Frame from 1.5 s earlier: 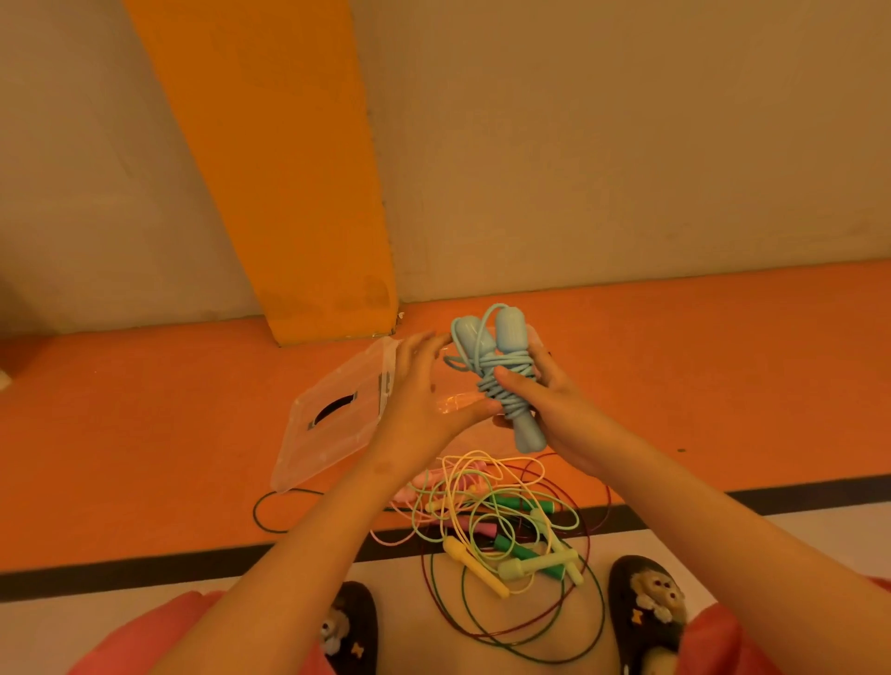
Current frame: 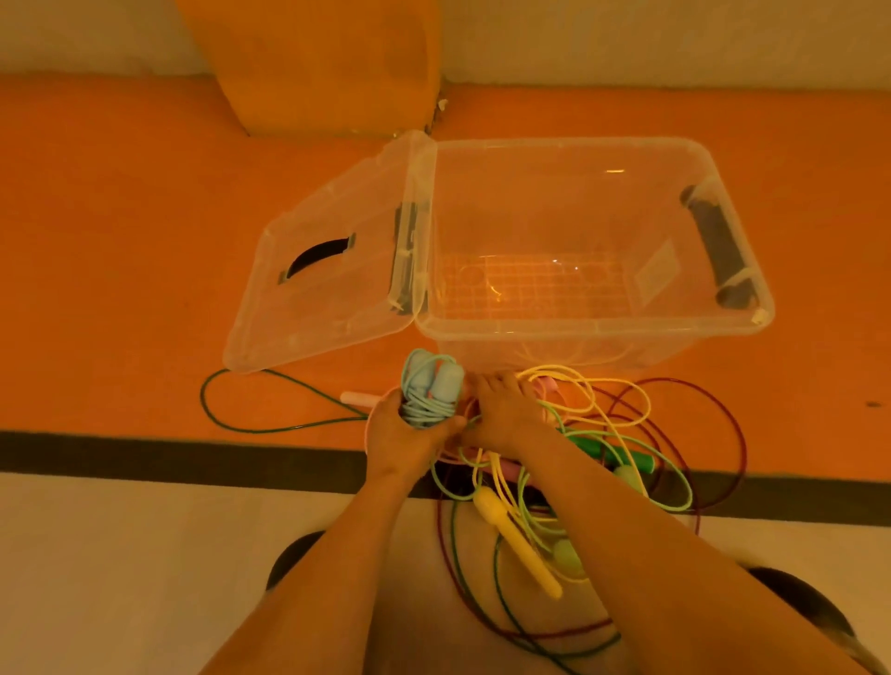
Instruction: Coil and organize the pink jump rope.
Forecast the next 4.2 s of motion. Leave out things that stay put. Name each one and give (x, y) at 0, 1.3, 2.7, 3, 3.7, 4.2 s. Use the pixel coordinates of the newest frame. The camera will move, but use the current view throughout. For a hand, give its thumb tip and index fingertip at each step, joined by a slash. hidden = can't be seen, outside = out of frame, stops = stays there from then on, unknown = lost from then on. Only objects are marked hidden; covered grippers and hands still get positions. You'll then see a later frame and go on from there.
light blue jump rope: (430, 390) (464, 421) stops
pink jump rope: (365, 405) (466, 520) (443, 527) (443, 525) (484, 524) hidden
tangle of yellow, green and red jump ropes: (564, 480) (586, 563) (612, 600) stops
left hand: (468, 418)/(430, 400) (460, 504)/(450, 485) (389, 516)/(386, 499) (395, 530)/(388, 520) (365, 502)/(338, 515) unknown
right hand: (452, 434)/(469, 373) (497, 509)/(500, 474) (511, 498)/(495, 484) (512, 503)/(505, 482) (553, 528)/(559, 485) unknown

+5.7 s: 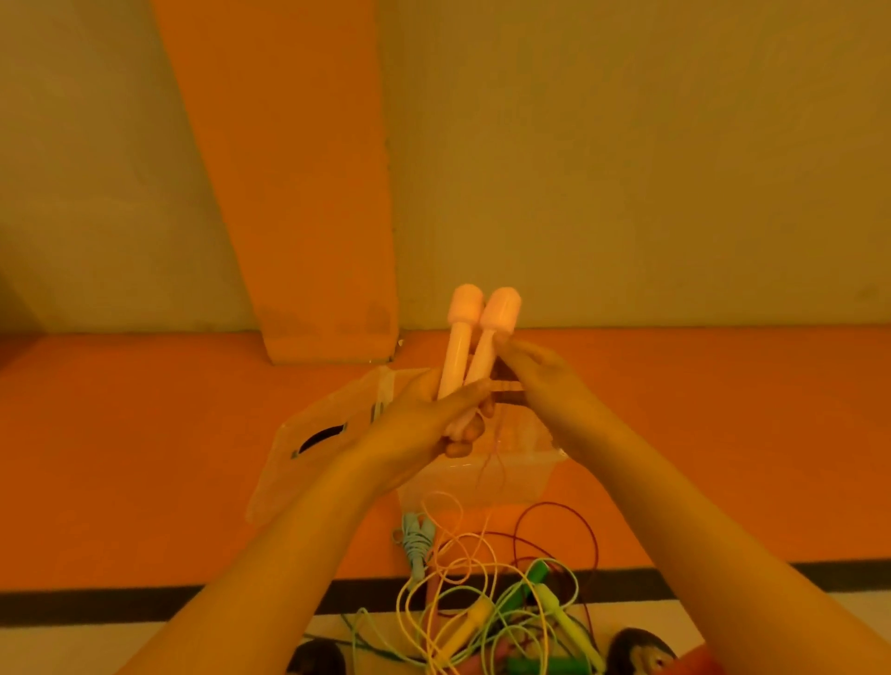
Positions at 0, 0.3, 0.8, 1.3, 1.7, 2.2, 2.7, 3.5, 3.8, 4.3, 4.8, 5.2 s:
pink jump rope: (473, 355) (482, 358) (490, 345) (474, 377) (400, 319) (387, 316) (429, 336) (505, 371) (496, 372) (497, 368) (446, 338) (406, 328)
left hand: (491, 379)/(497, 372) (503, 404)/(501, 384) (513, 390)/(511, 382) (504, 425)/(513, 405) (444, 347)/(448, 333) (432, 345)/(437, 334) (465, 368)/(465, 343) (531, 421)/(526, 384) (506, 401)/(519, 406) (498, 368)/(525, 384) (478, 368)/(474, 374) (443, 346)/(437, 355)
right hand: (494, 332)/(470, 350) (509, 334)/(530, 317) (536, 326)/(484, 332) (532, 331)/(520, 340) (455, 501)/(446, 498) (536, 341)/(532, 344) (547, 366)/(540, 370) (538, 308)/(510, 301) (527, 308)/(510, 314) (529, 305)/(507, 312) (475, 386)/(463, 406) (473, 405)/(481, 418)

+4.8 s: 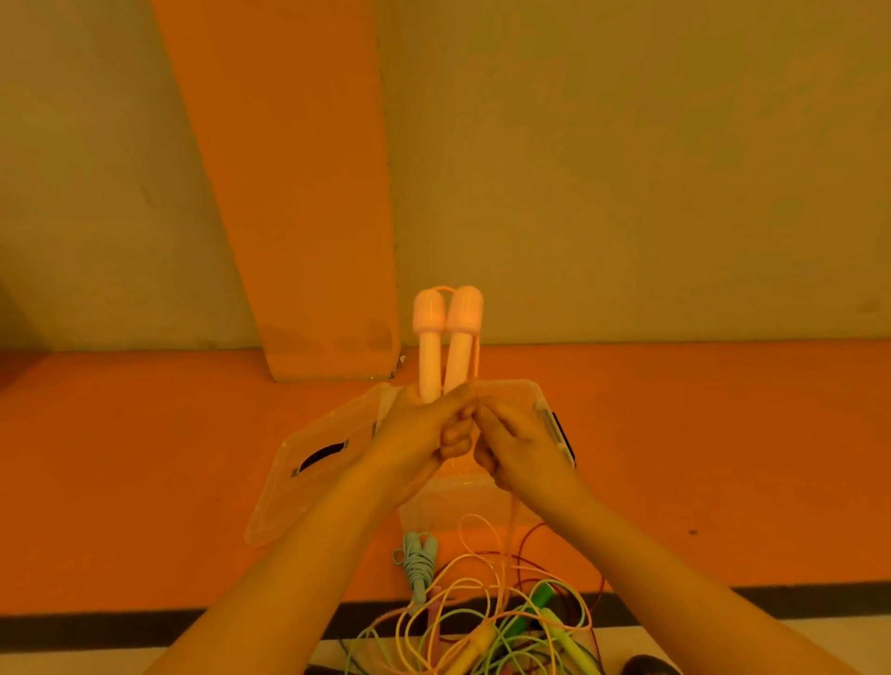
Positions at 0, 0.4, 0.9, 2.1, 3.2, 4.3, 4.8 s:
pink jump rope: (445, 355) (406, 345) (467, 383) (501, 444) (484, 385) (414, 353) (473, 451)
left hand: (478, 385)/(474, 391) (443, 364)/(437, 372) (508, 443)/(480, 438) (496, 499)/(474, 496) (513, 446)/(496, 439) (441, 364)/(431, 354) (507, 477)/(491, 453)
right hand: (476, 404)/(463, 423) (474, 422)/(481, 436) (474, 401)/(470, 391) (525, 387)/(512, 370) (514, 427)/(507, 367) (504, 391)/(509, 385) (483, 426)/(478, 427)

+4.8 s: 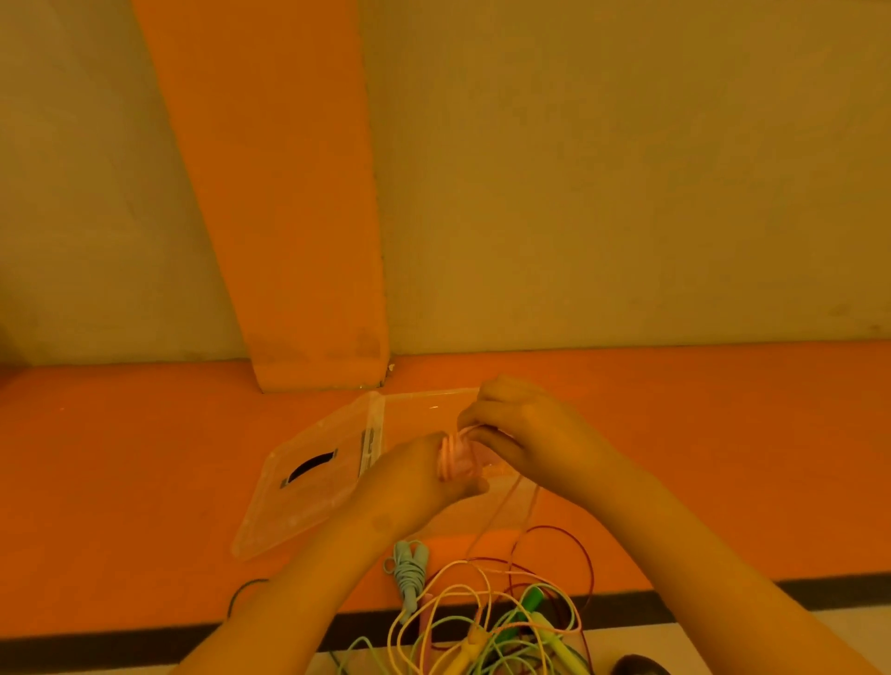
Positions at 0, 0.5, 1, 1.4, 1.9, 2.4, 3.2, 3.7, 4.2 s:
pink jump rope: (458, 455) (462, 474) (475, 487) (476, 468) (462, 421) (456, 410) (413, 393) (452, 477) (480, 503)
left hand: (491, 479)/(476, 457) (506, 492)/(481, 483) (473, 516)/(470, 509) (474, 506)/(475, 491) (469, 457)/(470, 429) (472, 445)/(442, 358) (422, 422)/(407, 401) (502, 498)/(476, 469) (496, 523)/(499, 487)
right hand: (466, 430)/(462, 431) (445, 458)/(441, 458) (483, 461)/(513, 429) (481, 442)/(488, 416) (489, 443)/(479, 377) (488, 433)/(474, 390) (479, 430)/(485, 427) (457, 478)/(457, 471) (461, 470)/(498, 433)

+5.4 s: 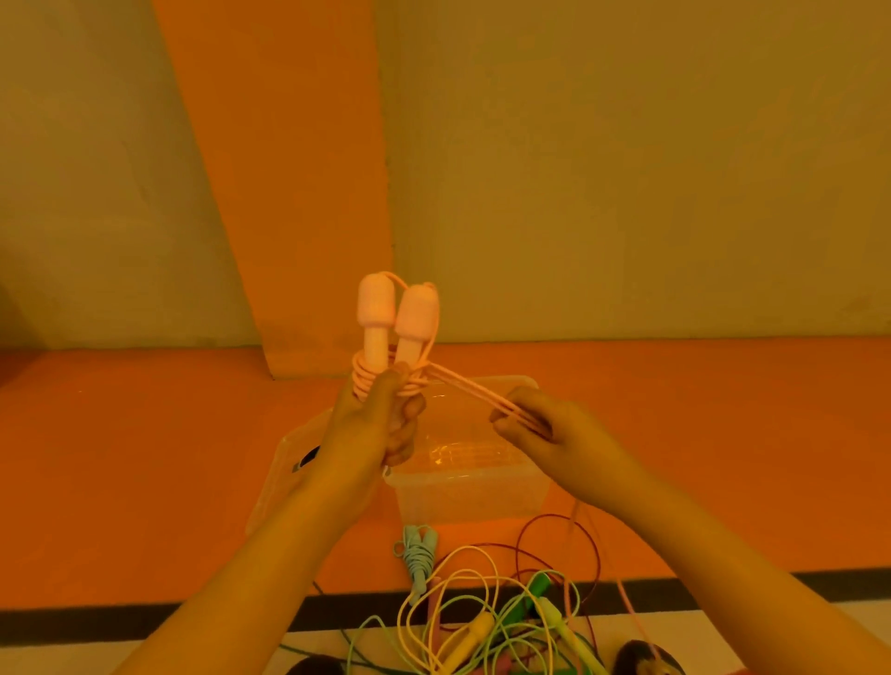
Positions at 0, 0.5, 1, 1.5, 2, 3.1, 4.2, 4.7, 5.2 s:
pink jump rope: (393, 355) (387, 364) (465, 454) (476, 482) (478, 438) (420, 379) (474, 494) (469, 426) (458, 387)
left hand: (402, 362)/(416, 373) (399, 369)/(398, 372) (514, 470)/(471, 454) (487, 506)/(474, 476) (492, 463)/(493, 434) (423, 380)/(426, 382) (488, 519)/(495, 477) (486, 443)/(481, 412) (464, 390)/(462, 385)
right hand: (492, 423)/(486, 423) (492, 404)/(485, 407) (479, 434)/(476, 432) (471, 477)/(487, 442) (502, 442)/(494, 390) (487, 419)/(486, 415) (470, 502)/(472, 472) (488, 433)/(487, 364) (484, 400)/(468, 403)

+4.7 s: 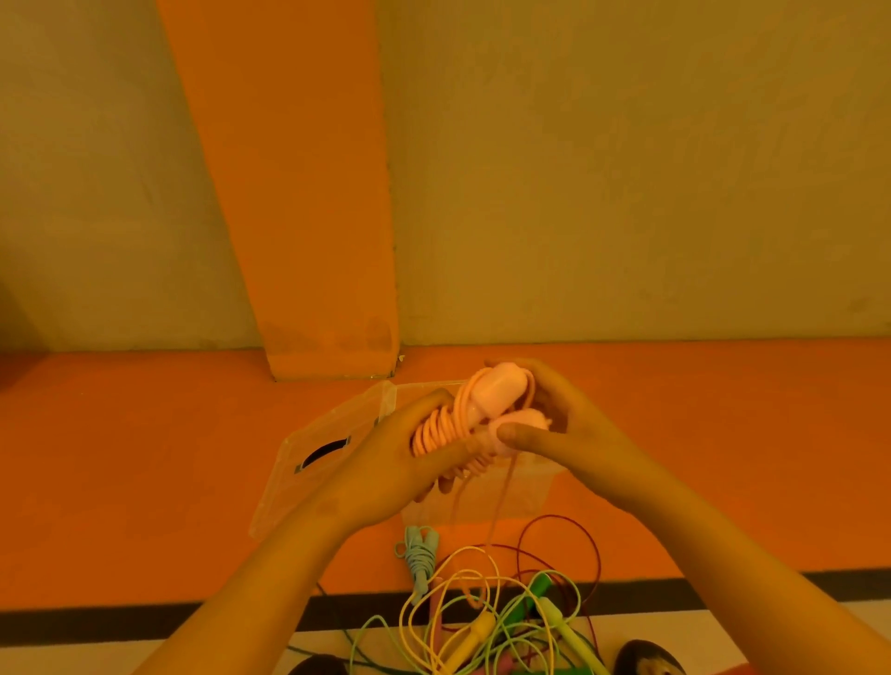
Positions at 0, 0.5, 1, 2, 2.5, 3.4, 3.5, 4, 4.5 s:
pink jump rope: (471, 425) (460, 387) (465, 375) (486, 485) (489, 465) (497, 495) (495, 489) (474, 442) (466, 398)
left hand: (488, 441)/(482, 411) (466, 390)/(464, 384) (482, 384)/(471, 352) (515, 500)/(513, 477) (496, 475)/(502, 452) (507, 501)/(514, 481) (505, 500)/(515, 480) (484, 457)/(491, 433) (477, 407)/(466, 358)
right hand: (489, 431)/(489, 364) (486, 400)/(470, 402) (493, 379)/(493, 416) (471, 480)/(474, 457) (506, 422)/(480, 413) (500, 466)/(461, 435) (503, 464)/(462, 430) (524, 453)/(486, 413) (495, 400)/(492, 406)

